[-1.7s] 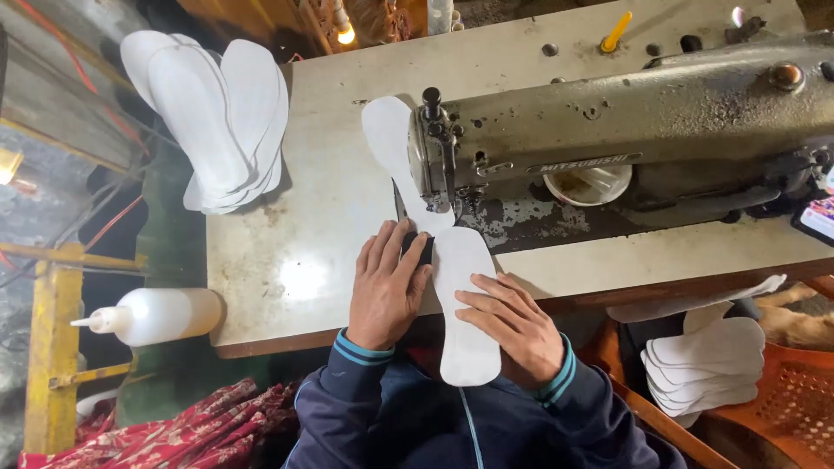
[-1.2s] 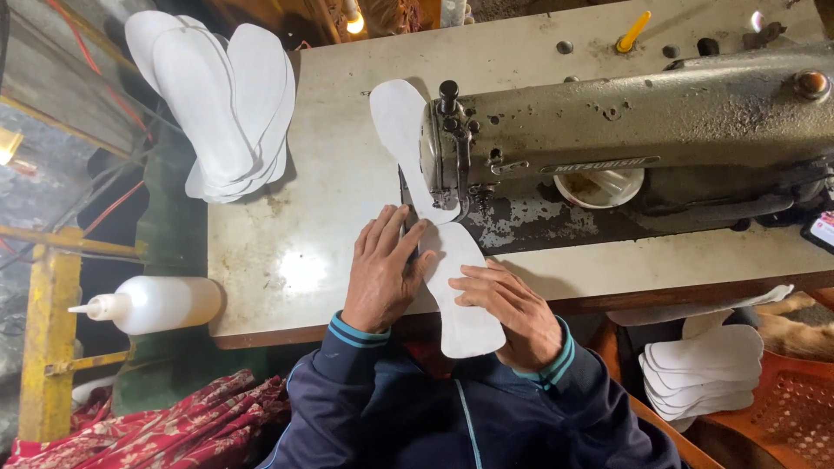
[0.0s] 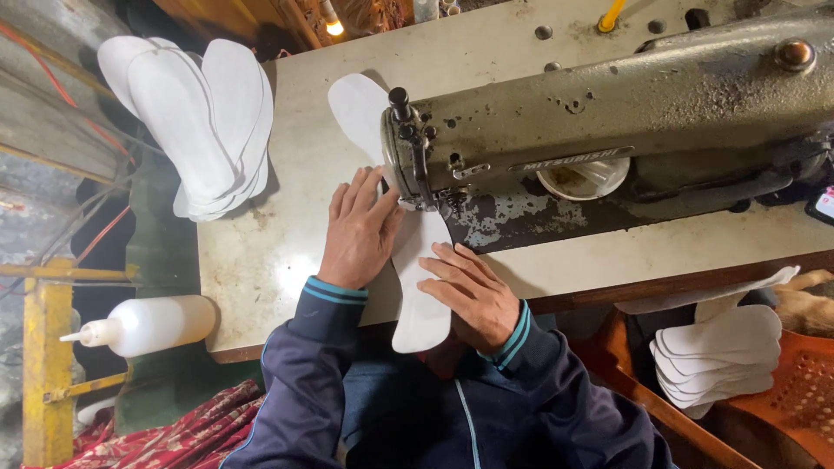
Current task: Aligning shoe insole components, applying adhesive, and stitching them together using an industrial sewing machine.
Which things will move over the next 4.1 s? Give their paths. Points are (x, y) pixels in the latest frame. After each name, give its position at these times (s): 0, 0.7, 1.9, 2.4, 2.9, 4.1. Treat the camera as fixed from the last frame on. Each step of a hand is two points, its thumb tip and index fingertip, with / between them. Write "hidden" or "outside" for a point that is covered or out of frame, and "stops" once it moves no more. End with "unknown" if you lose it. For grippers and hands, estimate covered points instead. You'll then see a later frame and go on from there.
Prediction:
white insole: (369, 128) (343, 145) (232, 118) stops
white insole: (422, 274) (420, 270) (417, 252) (418, 242) (419, 240) (421, 217)
left hand: (400, 211)/(400, 189) (355, 220)/(355, 203) (410, 319)/(403, 274) (426, 321)/(417, 291) (428, 314)/(415, 284) (432, 294)/(409, 250)
right hand: (438, 287)/(423, 290) (442, 285)/(421, 270) (438, 279)/(431, 260) (444, 273)/(435, 245) stops

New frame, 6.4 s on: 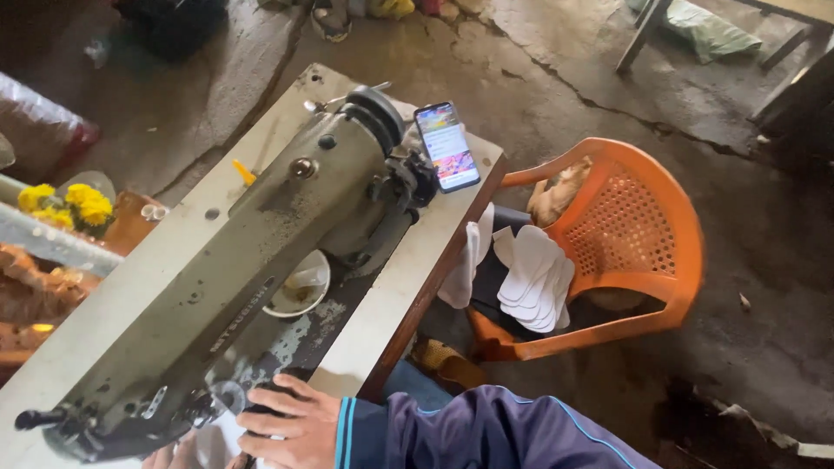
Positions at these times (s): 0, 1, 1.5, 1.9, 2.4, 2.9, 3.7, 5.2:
white insole: (219, 430) (138, 421) (126, 442) outside outside outside outside (211, 458)
right hand: (264, 468)/(247, 441) outside/(213, 447) outside/(217, 443) outside/(219, 441) outside/(222, 439) outside/(221, 440) (241, 468)/(224, 445) (244, 465)/(227, 442)

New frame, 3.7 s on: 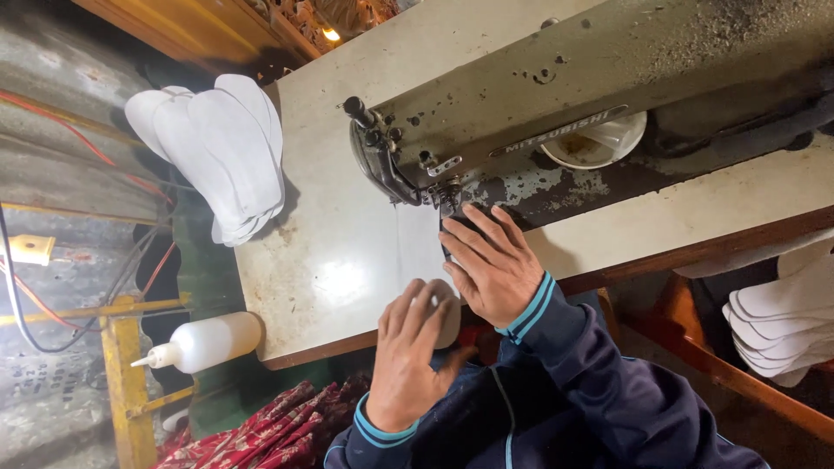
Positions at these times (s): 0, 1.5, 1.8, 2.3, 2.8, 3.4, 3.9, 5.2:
white insole: (424, 263) (427, 237) (429, 232) (429, 224) (425, 212) (423, 200) (421, 188) (406, 163)
left hand: (473, 344)/(449, 296) (452, 315)/(432, 271) (459, 312)/(433, 267) (453, 295)/(430, 258) (441, 283)/(423, 249) (428, 269)/(418, 238) (424, 261)/(417, 231) (431, 239)/(415, 219)

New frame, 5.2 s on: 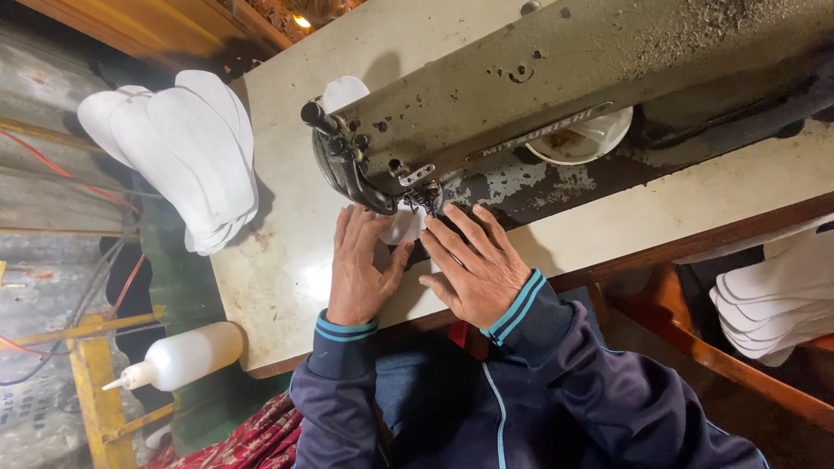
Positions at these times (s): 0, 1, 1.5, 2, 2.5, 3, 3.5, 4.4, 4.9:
white insole: (380, 165) (347, 192) (351, 218) (363, 240) (376, 257) (385, 258) (390, 259) (396, 244) (400, 232)
left hand: (411, 243)/(395, 222) (415, 247)/(391, 220) (413, 251)/(395, 224) (411, 261)/(392, 236) (415, 282)/(391, 250) (402, 320)/(389, 287) (406, 343)/(395, 324) (420, 325)/(405, 297) (426, 312)/(411, 284)
right hand: (418, 275)/(422, 234) (418, 276)/(422, 235) (418, 277)/(423, 234) (419, 277)/(421, 235) (418, 279)/(422, 235) (417, 283)/(422, 235) (416, 276)/(416, 242) (430, 262)/(421, 237) (435, 259)/(424, 234)

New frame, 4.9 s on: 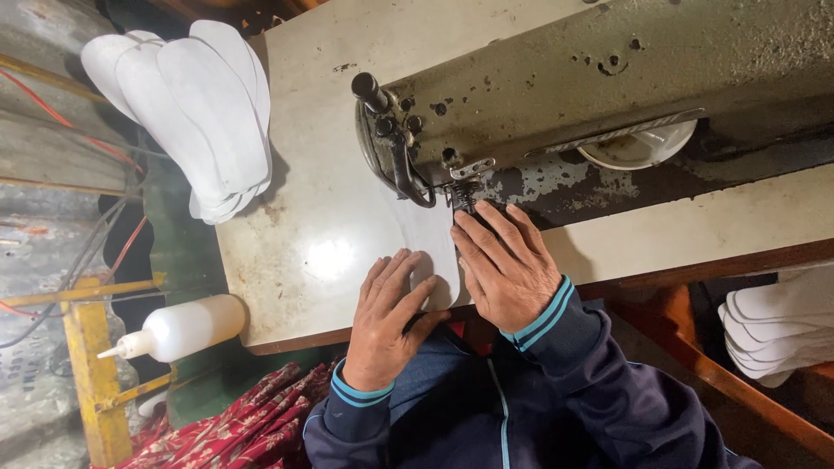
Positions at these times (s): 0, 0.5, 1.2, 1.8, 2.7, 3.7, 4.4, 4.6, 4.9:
white insole: (427, 224) (425, 217) (426, 205) (425, 193) (410, 162) (406, 137) (367, 169) (364, 188) (372, 222)
left hand: (445, 310)/(434, 280) (446, 294)/(432, 267) (444, 282)/(436, 253) (443, 266)/(429, 235) (438, 245)/(424, 219) (429, 220)/(421, 198) (438, 228)/(423, 194) (437, 235)/(420, 203) (444, 247)/(422, 214)
right hand: (462, 257)/(453, 229) (462, 258)/(451, 232) (468, 256)/(451, 233) (472, 255)/(454, 231) (470, 254)/(457, 229) (440, 267)/(452, 218) stops

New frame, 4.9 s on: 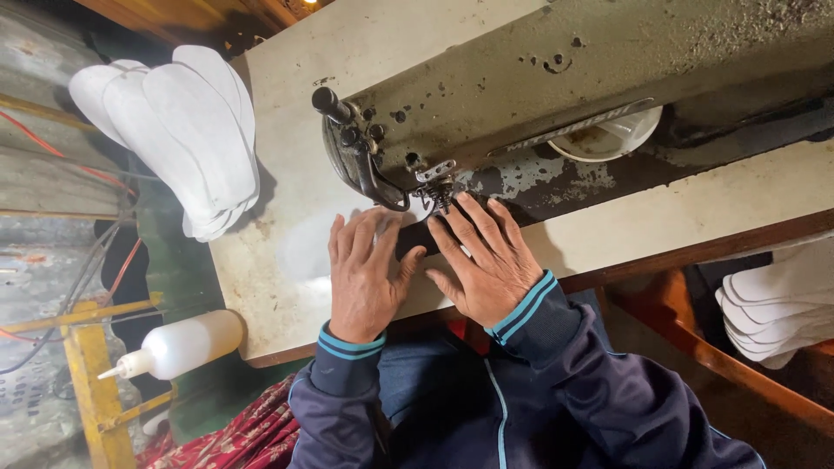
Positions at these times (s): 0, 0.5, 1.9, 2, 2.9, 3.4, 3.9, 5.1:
white insole: (354, 229) (388, 249) (420, 244) (421, 244) (421, 224) (417, 212) (415, 199) (390, 150)
left hand: (426, 249)/(404, 218) (425, 266)/(418, 235) (464, 323)/(463, 299) (463, 321)/(461, 297) (455, 291)/(445, 272) (443, 278)/(434, 261) (427, 264)/(416, 242) (417, 233)/(405, 209)
right hand: (427, 270)/(430, 222) (441, 262)/(434, 225) (464, 248)/(443, 227) (464, 247)/(443, 226) (465, 245)/(446, 222) (460, 248)/(447, 222) (450, 252)/(444, 225) (439, 258)/(437, 224)

